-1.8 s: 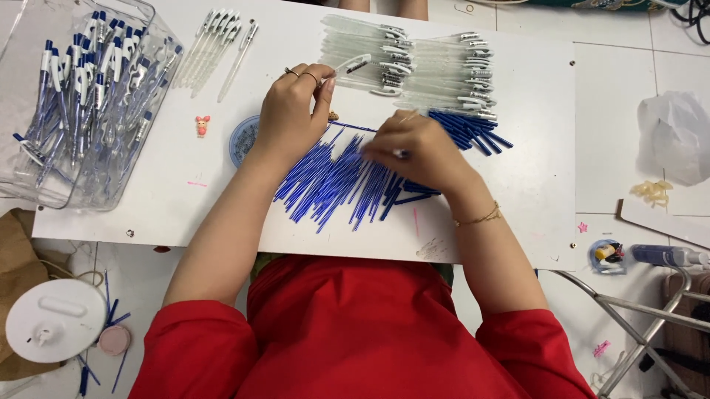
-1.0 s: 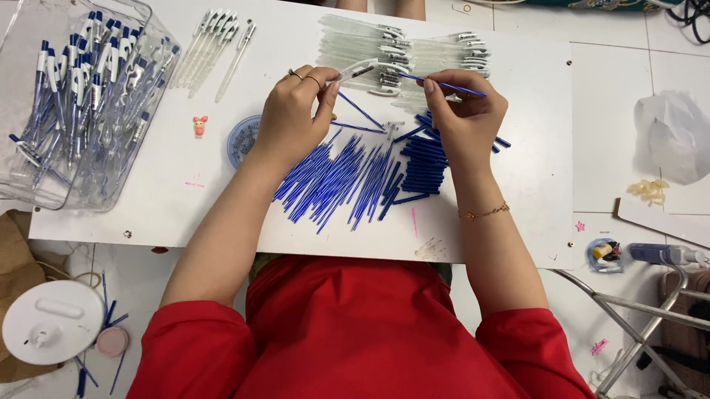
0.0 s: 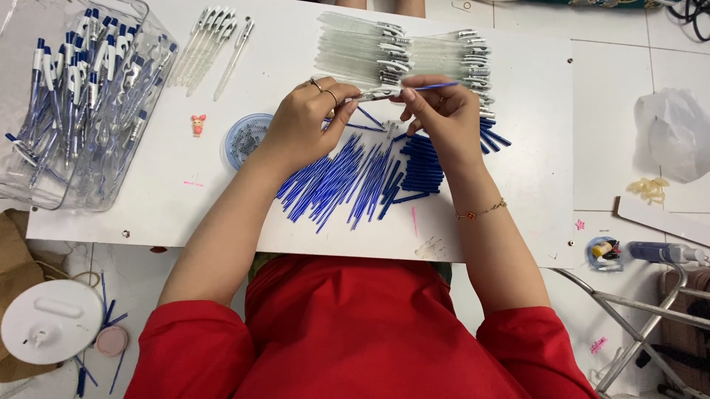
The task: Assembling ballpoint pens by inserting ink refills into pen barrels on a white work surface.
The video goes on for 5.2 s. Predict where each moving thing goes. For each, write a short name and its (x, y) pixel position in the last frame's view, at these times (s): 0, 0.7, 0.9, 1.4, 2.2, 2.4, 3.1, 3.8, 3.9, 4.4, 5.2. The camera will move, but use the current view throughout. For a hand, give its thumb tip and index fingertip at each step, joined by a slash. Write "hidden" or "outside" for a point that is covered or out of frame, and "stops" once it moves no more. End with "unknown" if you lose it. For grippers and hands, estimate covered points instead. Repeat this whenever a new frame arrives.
thin blue ink refill: (417, 89) (382, 91) (381, 92) (380, 91) (381, 92) (381, 97) (379, 98) (378, 99) (378, 100) (376, 102) (370, 109)
dark blue pen plunger tube: hidden hidden hidden (413, 146) (439, 86) (432, 90) (428, 92) (423, 95) (422, 96) (418, 97) (408, 106)
right hand: (406, 89)/(408, 79) (435, 76)/(436, 64) (426, 137)/(412, 123) (422, 144)/(416, 143) (454, 85)/(435, 84) (444, 85)/(429, 89) (436, 88)/(424, 92) (430, 93)/(418, 94) (427, 93)/(418, 94) (425, 95)/(412, 95) (406, 103)/(399, 94)

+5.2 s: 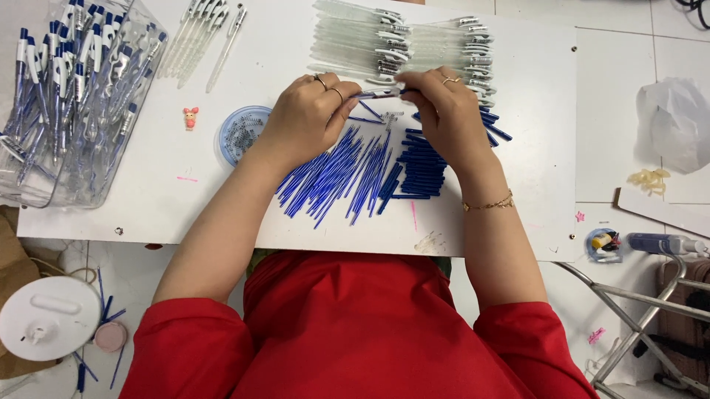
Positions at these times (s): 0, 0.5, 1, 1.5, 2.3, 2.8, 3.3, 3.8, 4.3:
clear pen barrel with white clip: (362, 95) (361, 99) (169, 12) hidden hidden hidden hidden hidden hidden
clear pen barrel with white clip: (226, 49) (226, 49) (226, 49) (226, 49) (242, 48) (349, 82) (346, 82) (353, 80) (355, 79)
left hand: (350, 97)/(356, 90) (350, 100)/(360, 93) (170, 16)/outside (116, 27)/(97, 21) (215, 70)/(217, 50) (314, 76)/(321, 73) (313, 78)/(318, 76) (317, 76)/(323, 77) (321, 76)/(329, 76)
right hand: (404, 89)/(397, 80) (390, 123)/(378, 61) (422, 76)/(435, 33) (397, 116)/(392, 114) (399, 108)/(401, 104) (411, 79)/(414, 84) (406, 83)/(410, 87) (407, 85)/(406, 83) (401, 81)/(407, 78)

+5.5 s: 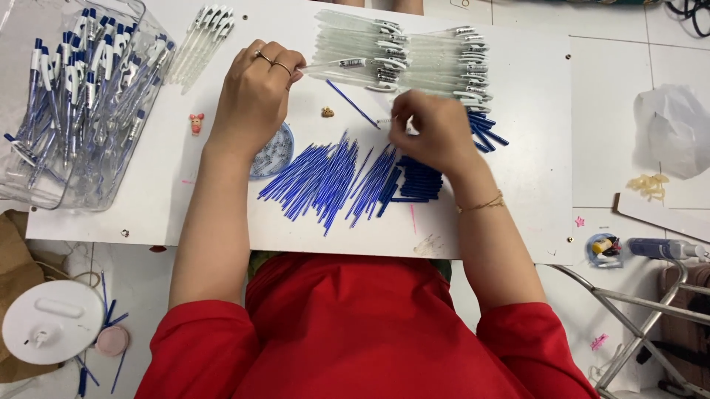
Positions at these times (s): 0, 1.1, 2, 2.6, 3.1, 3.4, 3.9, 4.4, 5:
clear pen barrel with white clip: (328, 65) (348, 77) (350, 80) (354, 84) (355, 88) (359, 93) (360, 92) (349, 85) (354, 88)
thin blue ink refill: hidden (441, 76) (436, 78) (409, 85) (393, 88) (374, 94) (362, 92) (347, 85) (352, 88)
dark blue pen plunger tube: hidden hidden hidden hidden hidden hidden hidden (435, 123) (417, 100)
left hand: (293, 68)/(301, 62) (313, 81)/(319, 77) (314, 83)/(321, 79) (321, 84)/(326, 80) (323, 85)/(328, 84) (327, 90)/(334, 88) (326, 89)/(332, 87) (314, 86)/(322, 82) (318, 87)/(325, 84)
right hand: (399, 123)/(396, 113) (424, 75)/(425, 74) (418, 78)/(419, 77) (416, 74)/(401, 61) (450, 77)/(421, 47) (434, 82)/(398, 55) (430, 87)/(402, 53) (424, 132)/(416, 125) (421, 101)/(414, 98)

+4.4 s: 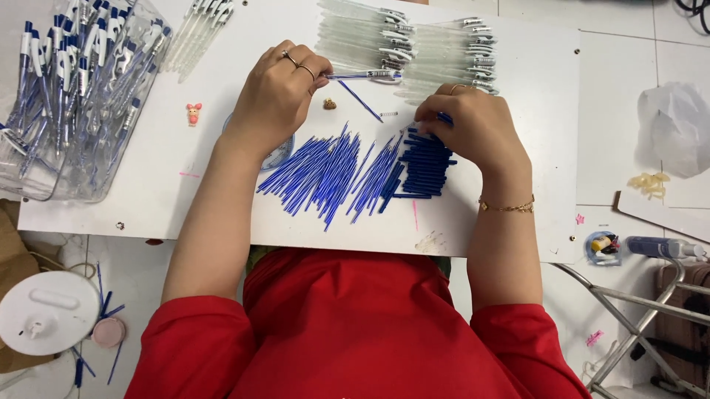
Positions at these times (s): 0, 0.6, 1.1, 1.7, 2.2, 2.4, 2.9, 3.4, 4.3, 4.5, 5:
clear pen barrel with white clip: (355, 75) (360, 78) (362, 80) (362, 82) (363, 83) (368, 90) (374, 103) (321, 59) hidden hidden hidden
thin blue ink refill: (353, 75) (357, 78) (359, 80) (360, 82) (361, 83) (366, 90) (374, 103) (321, 59) hidden hidden hidden
dark blue pen plunger tube: (442, 116) (424, 92) (421, 87) (419, 85) (415, 88) (409, 92) (401, 103) hidden hidden hidden hidden
thin blue ink refill: (357, 98) (357, 98) (357, 98) (357, 98) (357, 98) (357, 98) (357, 98) (357, 98) (357, 98) (357, 98) (369, 118)
left hand: (319, 75)/(327, 71) (323, 77)/(329, 73) (323, 77)/(332, 75) (325, 78)/(334, 76) (327, 78)/(333, 77) (334, 84)/(344, 84) (351, 104)/(367, 101) (307, 55)/(322, 49) (330, 97)/(332, 77) (331, 95)/(339, 84) (369, 98)/(365, 112)
right hand: (430, 126)/(422, 118) (428, 94)/(421, 90) (427, 86)/(418, 83) (424, 82)/(417, 82) (417, 85)/(412, 84) (412, 88)/(408, 88) (415, 87)/(402, 54) (476, 57)/(452, 40) (414, 108)/(417, 81) (414, 102)/(408, 83) (390, 110)/(394, 110)

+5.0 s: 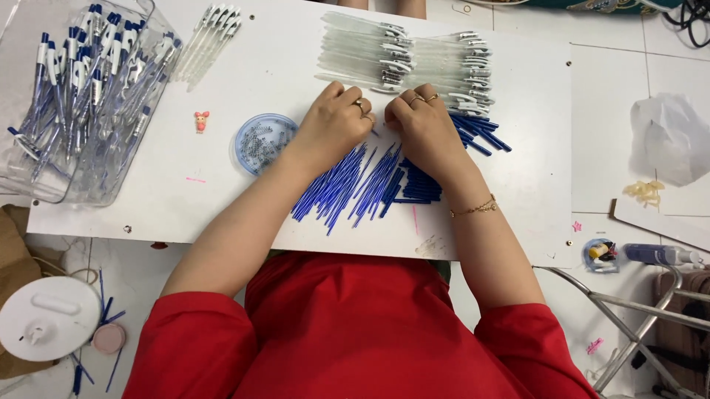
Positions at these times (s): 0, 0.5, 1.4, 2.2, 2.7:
thin blue ink refill: (368, 125) (368, 117) (361, 94) (472, 59) (475, 87)
small metal spring: (388, 125) (386, 121) (382, 115) (422, 93) (416, 93)
clear pen barrel with white clip: hidden hidden hidden (302, 45) (362, 102)
left hand: (368, 109)/(364, 122) (361, 96)/(359, 110) (349, 85)/(357, 67) (290, 68)/(294, 71) (357, 105)/(358, 101)
right hand: (389, 120)/(393, 121) (389, 123)/(391, 121) (385, 122)/(382, 116) (420, 89)/(420, 84) (424, 90)/(421, 85)

